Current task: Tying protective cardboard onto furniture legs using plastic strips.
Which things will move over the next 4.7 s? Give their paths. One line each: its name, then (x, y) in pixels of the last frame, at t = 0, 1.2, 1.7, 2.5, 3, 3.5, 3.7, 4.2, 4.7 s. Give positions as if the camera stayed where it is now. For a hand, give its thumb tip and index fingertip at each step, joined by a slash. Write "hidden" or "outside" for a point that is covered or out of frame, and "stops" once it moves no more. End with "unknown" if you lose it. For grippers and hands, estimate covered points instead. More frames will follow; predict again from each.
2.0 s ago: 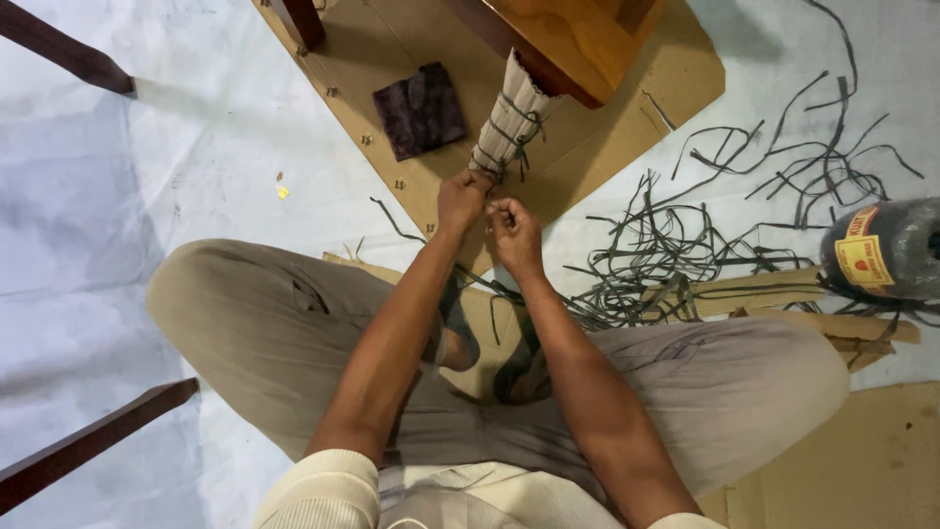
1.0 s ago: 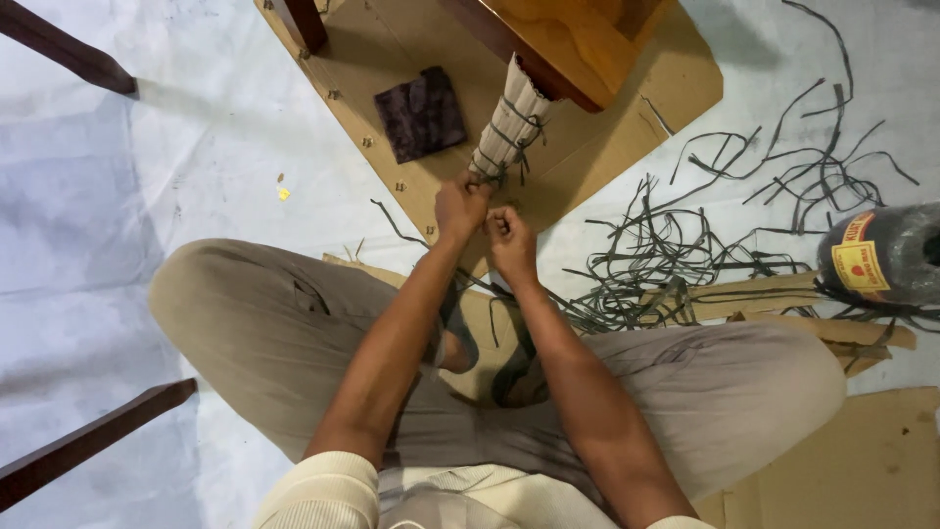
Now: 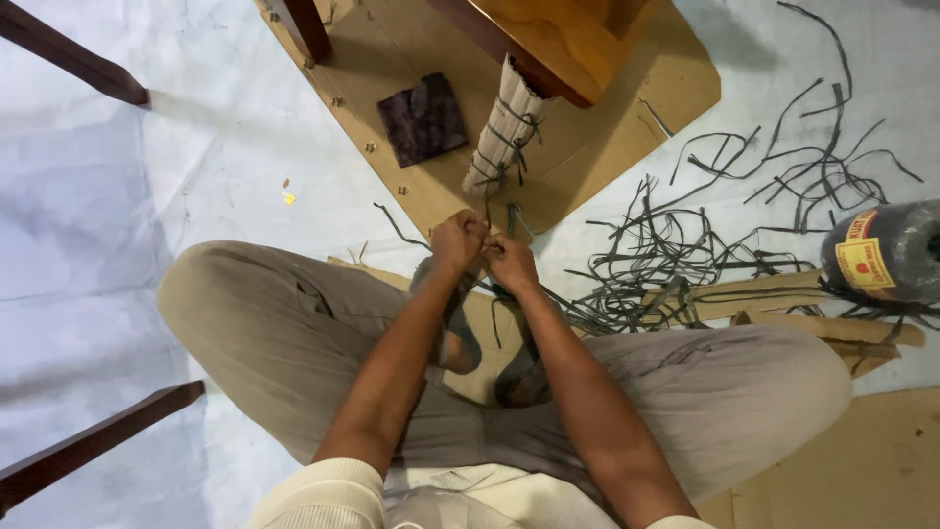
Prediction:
black plastic strip: hidden hidden hidden (581, 248) (578, 227) (515, 247) (491, 259) (447, 285) (433, 270)
left hand: (479, 222)/(478, 219) (479, 263)/(472, 265) (493, 270)/(487, 269) (495, 272)/(492, 271) (493, 270)/(489, 268) (492, 255)/(498, 265) (487, 256)/(492, 261) (440, 267)/(440, 266) (422, 268)/(426, 269)
right hand: (486, 249)/(486, 241) (499, 272)/(501, 269) (504, 271)/(506, 268) (564, 269)/(575, 262) (564, 244)/(568, 236) (516, 259)/(517, 251) (489, 277)/(487, 272) (445, 287)/(453, 290) (436, 273)/(444, 272)

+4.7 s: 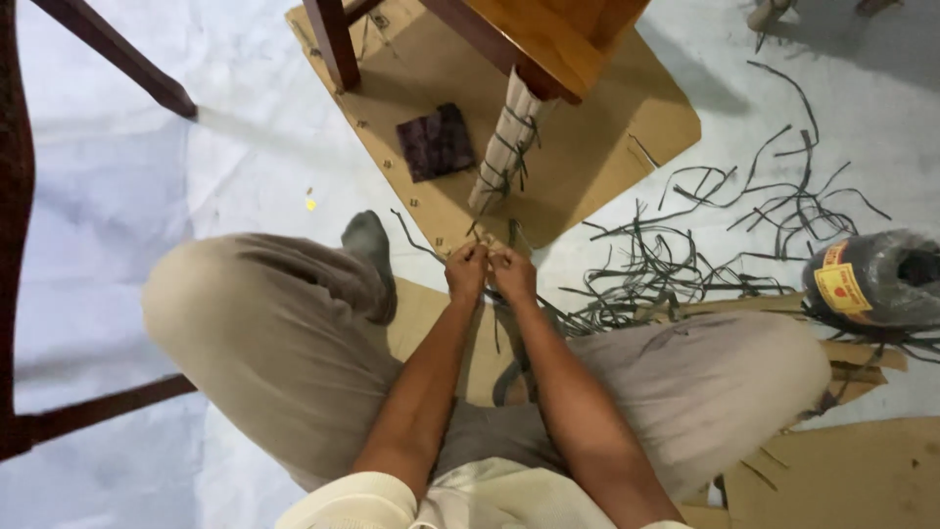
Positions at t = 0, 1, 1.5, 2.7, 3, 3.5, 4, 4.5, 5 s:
black plastic strip: (489, 250) (600, 150) hidden (517, 157) (519, 161) (513, 166) (512, 160) stops
left hand: (482, 245)/(483, 248) (453, 119)/(453, 106) (486, 120)/(496, 105) (483, 153)/(484, 157) (495, 171)/(496, 172) (506, 166)/(508, 171) stops
right hand: (492, 252)/(497, 255) (629, 142)/(638, 138) (560, 143)/(556, 123) (549, 154)/(549, 164) (534, 166)/(531, 169) (518, 170)/(523, 168) (516, 159)/(516, 161) (517, 172)/(516, 172) (522, 156)/(520, 149)

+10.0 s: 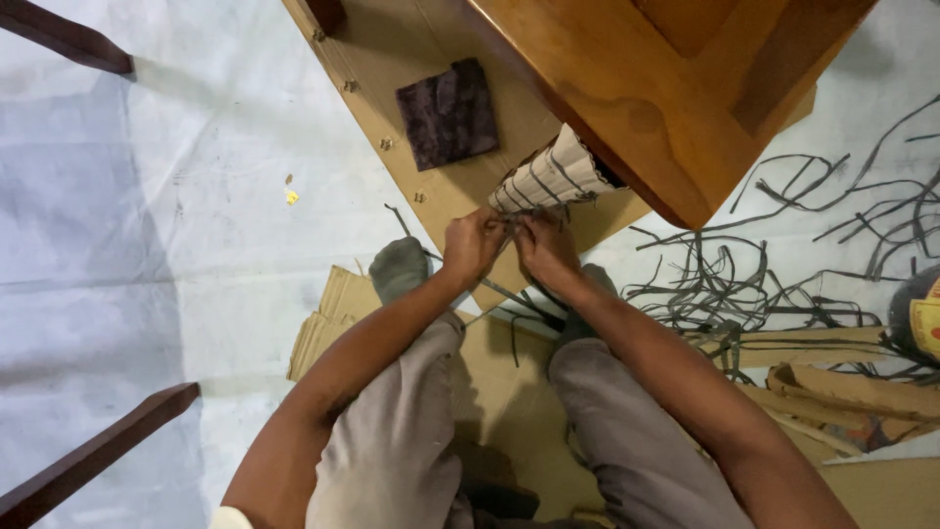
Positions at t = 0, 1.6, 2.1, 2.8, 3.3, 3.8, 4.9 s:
wooden chair: (668, 81) (668, 81) (659, 69) (647, 67) (660, 64) (722, 16) outside
black plastic strip: (511, 220) (520, 219) (507, 239) (507, 239) (507, 239) hidden hidden
left hand: (509, 224)/(500, 220) (489, 218)/(493, 213) (456, 183)/(457, 178) unknown
right hand: (518, 228)/(520, 220) (554, 217)/(564, 218) (585, 198)/(588, 179) (713, 257)/(722, 157) (683, 220)/(696, 151) (927, 129)/(925, 61) outside

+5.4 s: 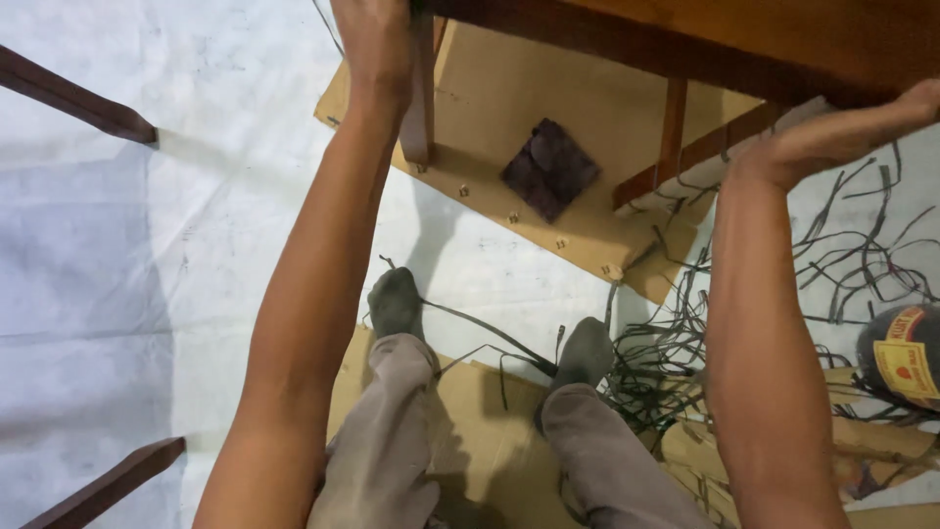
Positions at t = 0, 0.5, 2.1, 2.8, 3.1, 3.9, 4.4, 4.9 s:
wooden chair: (661, 44) (674, 35) (619, 91) stops
black plastic strip: hidden hidden (371, 191) (428, 214) (442, 230) (482, 268) (493, 277) (547, 298)
left hand: outside outside/(414, 1) (449, 212)/(450, 207) (483, 269)/(477, 265) (496, 302)/(491, 296) (465, 271)/(472, 250) (506, 345)/(534, 326) (518, 341)/(540, 334)
right hand: (900, 133)/outside (911, 84)/(938, 15) (888, 108)/(868, 77) (503, 266)/(502, 270) (499, 265)/(489, 266) (525, 284)/(525, 289) (534, 285)/(526, 295) (604, 318)/(611, 331)

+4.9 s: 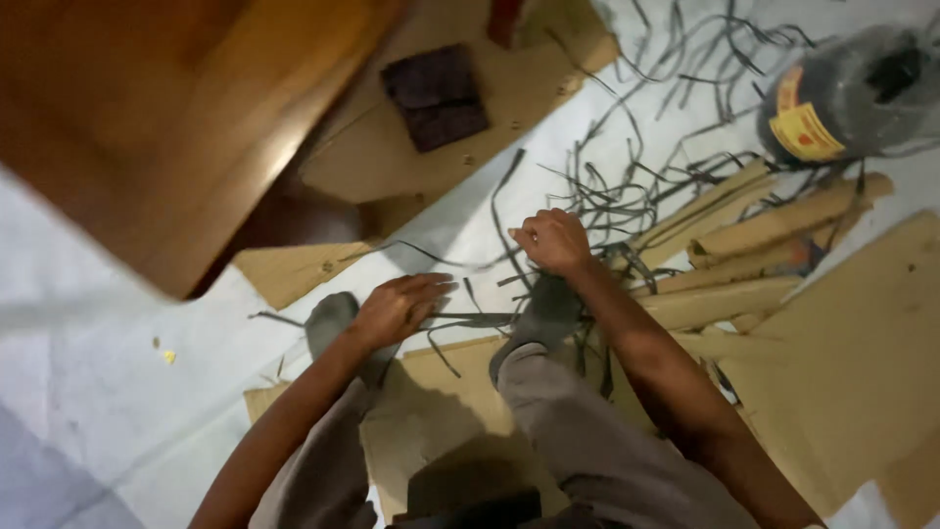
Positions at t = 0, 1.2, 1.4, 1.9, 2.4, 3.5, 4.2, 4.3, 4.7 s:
black plastic strip: (433, 256) (465, 235) (465, 235) (465, 235) hidden hidden hidden hidden hidden
long cardboard piece: (702, 216) (695, 141) (699, 115) (672, 150) (429, 213) (394, 267) (414, 237) (403, 245) (329, 225)
left hand: (434, 307)/(451, 288) (443, 302)/(459, 286) (441, 301)/(453, 285) (430, 285)/(435, 264) (388, 264)/(357, 243) (400, 283)/(413, 259) (388, 261)/(392, 248) (385, 257)/(391, 245) (373, 246)/(333, 211)
right hand: (512, 233)/(527, 240) (660, 204)/(666, 201) (662, 195)/(668, 173) (624, 164)/(602, 153) (421, 243)/(413, 220) (452, 221)/(441, 211) (420, 252)/(431, 232) (406, 261)/(420, 215) (378, 234)/(394, 193)

